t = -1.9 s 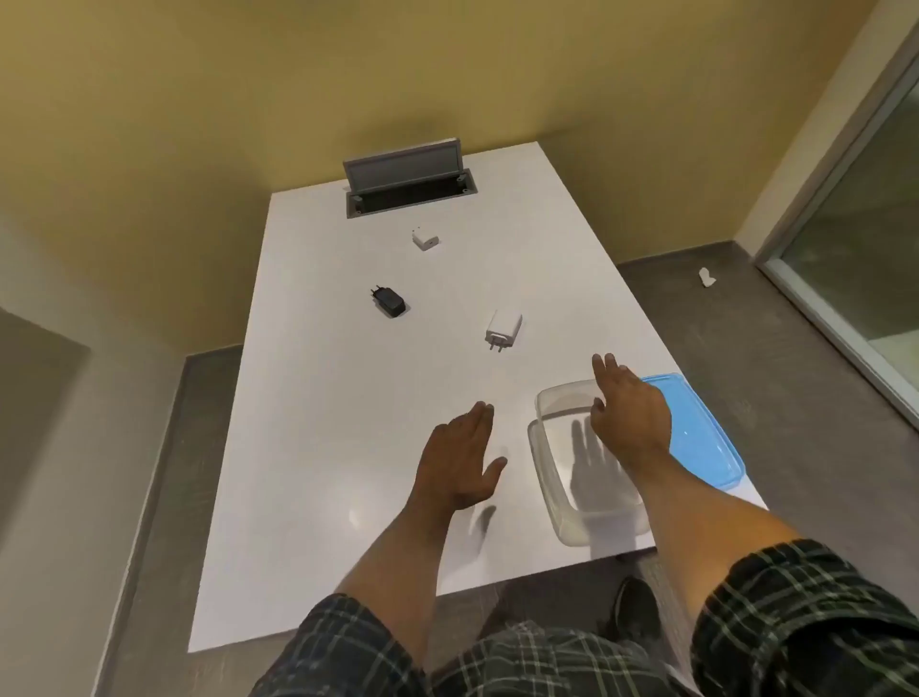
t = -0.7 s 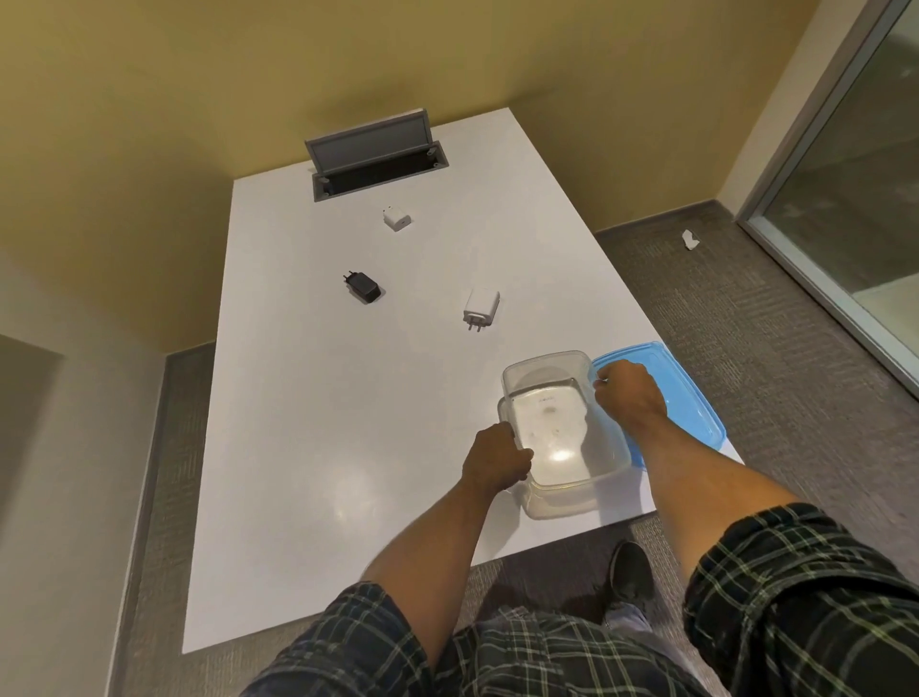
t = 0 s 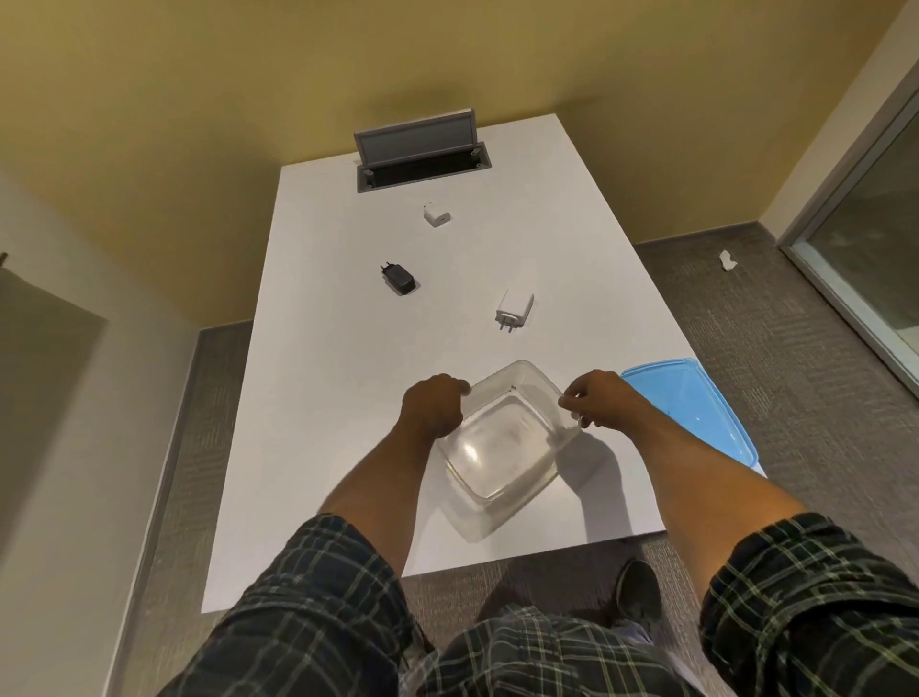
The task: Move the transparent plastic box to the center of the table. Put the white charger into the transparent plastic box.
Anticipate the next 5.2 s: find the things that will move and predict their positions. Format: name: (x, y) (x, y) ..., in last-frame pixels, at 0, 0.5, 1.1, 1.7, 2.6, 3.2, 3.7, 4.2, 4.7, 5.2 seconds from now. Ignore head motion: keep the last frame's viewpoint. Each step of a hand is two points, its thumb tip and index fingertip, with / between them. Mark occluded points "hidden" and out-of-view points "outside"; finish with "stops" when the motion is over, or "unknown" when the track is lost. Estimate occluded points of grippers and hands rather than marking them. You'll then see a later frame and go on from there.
transparent plastic box: (507, 435) (488, 452) (483, 460) stops
large white charger: (514, 306) (514, 306) (514, 306) (514, 306) (514, 306) (514, 306) (514, 306) (514, 306) (507, 298) (494, 317)
left hand: (447, 408)/(467, 388) (423, 425)/(439, 404) (411, 436)/(431, 414) (409, 438)/(424, 418) (407, 405)/(397, 378) (411, 397)/(395, 366) (428, 388)/(410, 361) (430, 377)/(414, 353) (432, 366)/(416, 343) (432, 367)/(416, 345)
right hand: (567, 405)/(571, 408) (559, 431)/(553, 425) (554, 451)/(549, 429) (557, 456)/(552, 435) (534, 376)/(562, 397) (516, 361)/(521, 345) (513, 341)/(512, 320) (519, 336)/(508, 303) (510, 319)/(499, 297) (507, 323)/(504, 306)

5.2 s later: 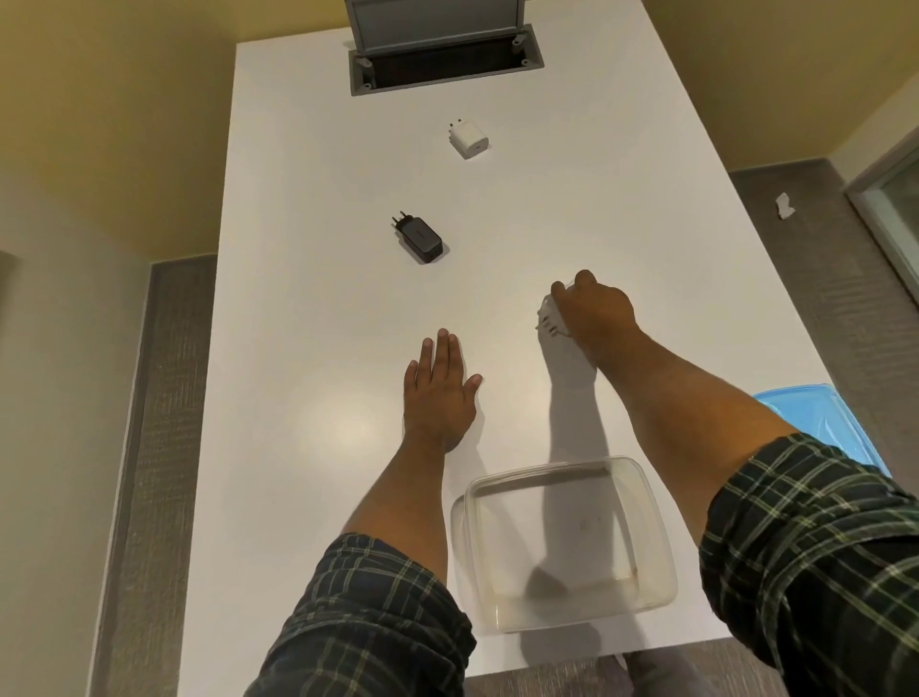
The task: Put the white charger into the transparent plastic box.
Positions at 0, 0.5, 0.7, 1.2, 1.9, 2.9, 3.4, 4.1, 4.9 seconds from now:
large white charger: (560, 308) (564, 325) (554, 331) (532, 411) (520, 539) (508, 529) (515, 539) (504, 545) (504, 545)
left hand: (472, 376)/(448, 340) (471, 376)/(448, 339) (462, 388)/(445, 350) (445, 432)/(436, 392) (448, 472)/(425, 427) (447, 472)/(424, 428) (447, 472)/(425, 428) (446, 473)/(425, 429) (430, 420)/(412, 381)
right hand: (581, 320)/(576, 294) (549, 347)/(587, 334) (534, 348)/(576, 354) (514, 437)/(546, 403) (510, 569)/(531, 507) (482, 548)/(525, 495) (543, 517)/(550, 528) (547, 528)/(550, 530) (478, 356)/(486, 324)

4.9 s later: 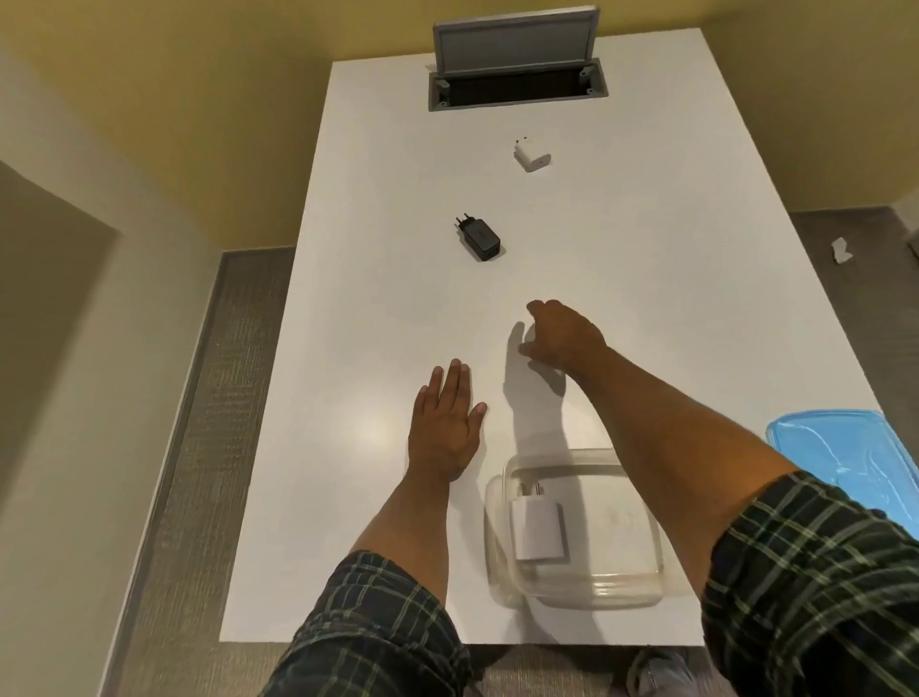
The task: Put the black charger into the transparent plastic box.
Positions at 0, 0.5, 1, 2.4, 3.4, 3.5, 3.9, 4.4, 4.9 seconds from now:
black charger: (480, 237) (480, 237) (479, 233) (501, 306) (559, 460) (563, 469) (592, 516) (594, 528) (584, 535)
left hand: (475, 403)/(461, 366) (463, 355)/(450, 325) (463, 336)/(448, 303) (459, 374)/(441, 337) (471, 504)/(440, 458) (474, 509)/(442, 461) stops
right hand: (525, 347)/(534, 320) (501, 282)/(507, 249) (485, 258)/(470, 232) (508, 319)/(497, 312) (576, 482)/(564, 466) (582, 493)/(573, 479) (589, 529)/(613, 519) (589, 540)/(608, 528) (572, 558)/(593, 536)

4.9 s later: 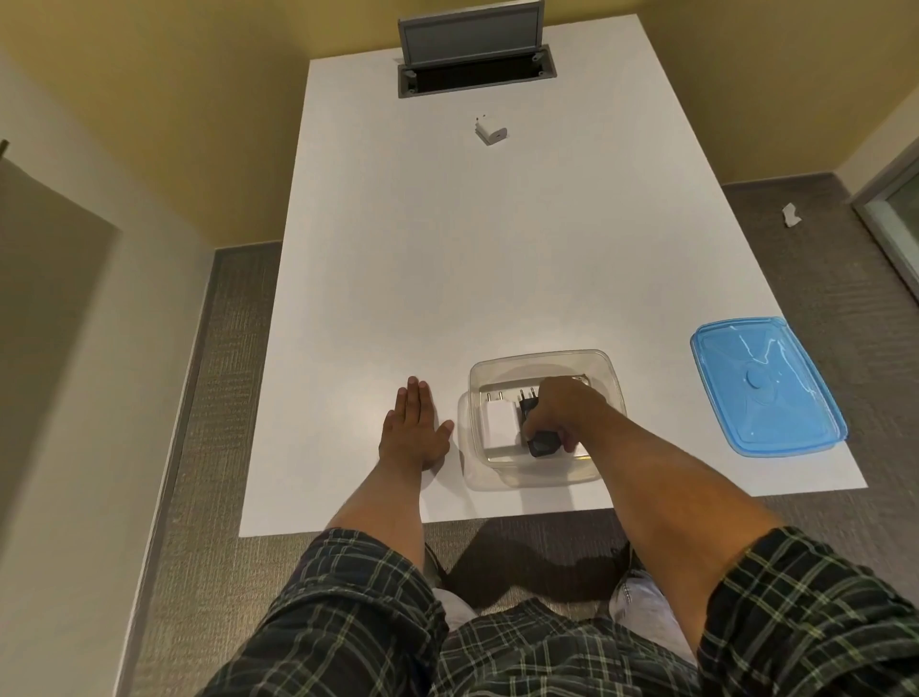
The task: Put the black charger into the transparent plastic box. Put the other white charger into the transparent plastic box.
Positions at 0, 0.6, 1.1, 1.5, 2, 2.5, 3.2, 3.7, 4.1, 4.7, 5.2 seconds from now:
small white charger: (491, 129) (491, 129) (491, 129) (491, 129) (491, 129) (491, 129) (491, 129) (491, 129) (492, 130) (492, 183) (526, 211)
left hand: (448, 421)/(422, 386) (447, 421)/(420, 384) (447, 398)/(422, 366) (458, 349)/(434, 314) (469, 309)/(447, 279) (463, 265)/(452, 244) (469, 219)/(456, 199) (472, 200)/(457, 182) (472, 201)/(458, 182) (470, 202)/(457, 186) (473, 229)/(457, 205)
right hand: (527, 441)/(543, 421) (538, 422)/(554, 414) (505, 378)/(523, 380) (519, 309)/(522, 301) (522, 279)/(529, 244) (524, 225)/(521, 196) (493, 181)/(504, 140) (478, 177)/(480, 110) (477, 174)/(490, 135) (492, 182)/(494, 184) (526, 218)/(517, 215)

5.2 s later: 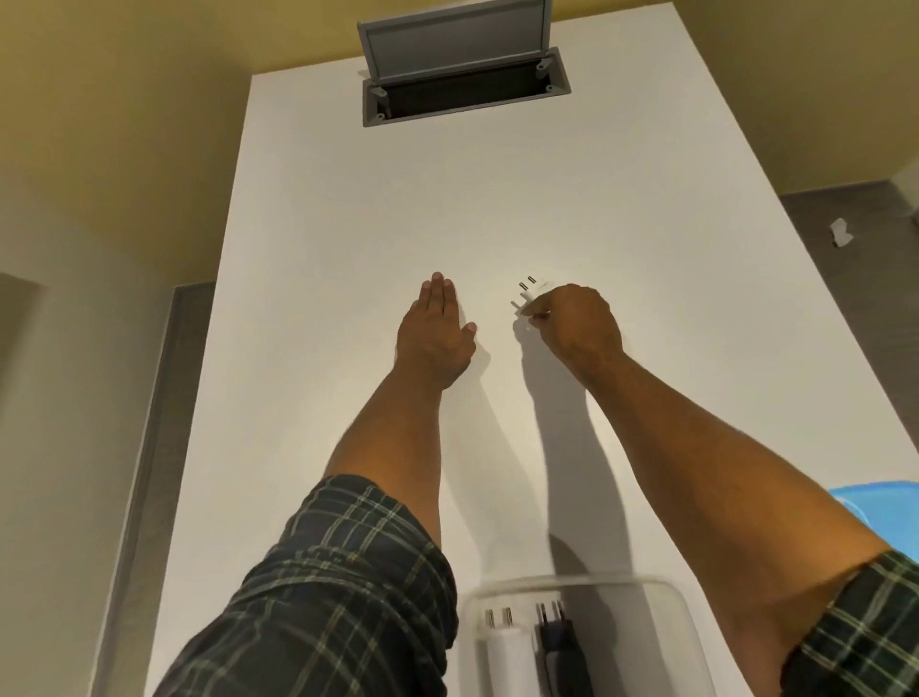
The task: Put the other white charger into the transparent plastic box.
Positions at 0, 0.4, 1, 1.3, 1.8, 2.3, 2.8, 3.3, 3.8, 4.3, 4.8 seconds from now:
small white charger: (537, 296) (541, 337) (576, 415) (603, 504) (597, 630) (598, 634) (596, 651) (595, 649) (609, 661) (625, 675) (625, 675)
left hand: (464, 325)/(441, 288) (447, 425)/(425, 382) (443, 588)/(411, 530) (450, 642)/(423, 571) (457, 680)/(426, 602) (458, 677)/(426, 600) (458, 678)/(426, 599) (455, 677)/(425, 601) (444, 673)/(423, 602) (462, 599)/(450, 558) (736, 641)/(728, 604)
right hand: (538, 320)/(525, 312) (540, 370)/(515, 337) (573, 465)/(603, 427) (596, 571)/(629, 512) outside/(621, 630) (607, 685)/(617, 624) (611, 665)/(618, 642) (616, 668)/(619, 629) (612, 667)/(608, 643) (632, 623)/(659, 633) (844, 629)/(851, 659)

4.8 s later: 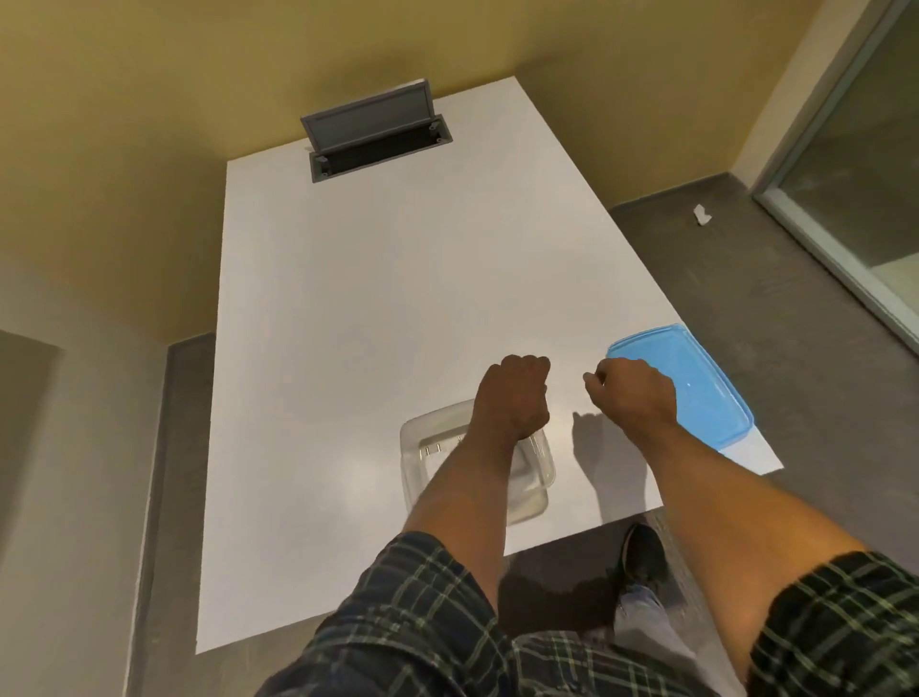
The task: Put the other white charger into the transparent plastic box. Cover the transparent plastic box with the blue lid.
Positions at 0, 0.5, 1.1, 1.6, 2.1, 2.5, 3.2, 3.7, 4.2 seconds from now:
blue plastic lid: (685, 387) (685, 387) (674, 388) (630, 359) (511, 301) (455, 327) (465, 428) (472, 444) (472, 445)
left hand: (539, 391)/(539, 379) (590, 422)/(601, 373) (609, 409)/(621, 374) (577, 364)/(589, 330) (506, 323)/(447, 304) (431, 349)/(430, 367) (415, 402)/(424, 395) (436, 403)/(422, 416) (436, 402)/(431, 407)
right hand: (600, 380)/(609, 397) (633, 422)/(657, 408) (640, 426)/(646, 419) (618, 377)/(629, 374) (529, 320)/(555, 319) (473, 338)/(499, 330) (483, 375)/(490, 360) (501, 404)/(505, 380) (499, 409)/(517, 393)

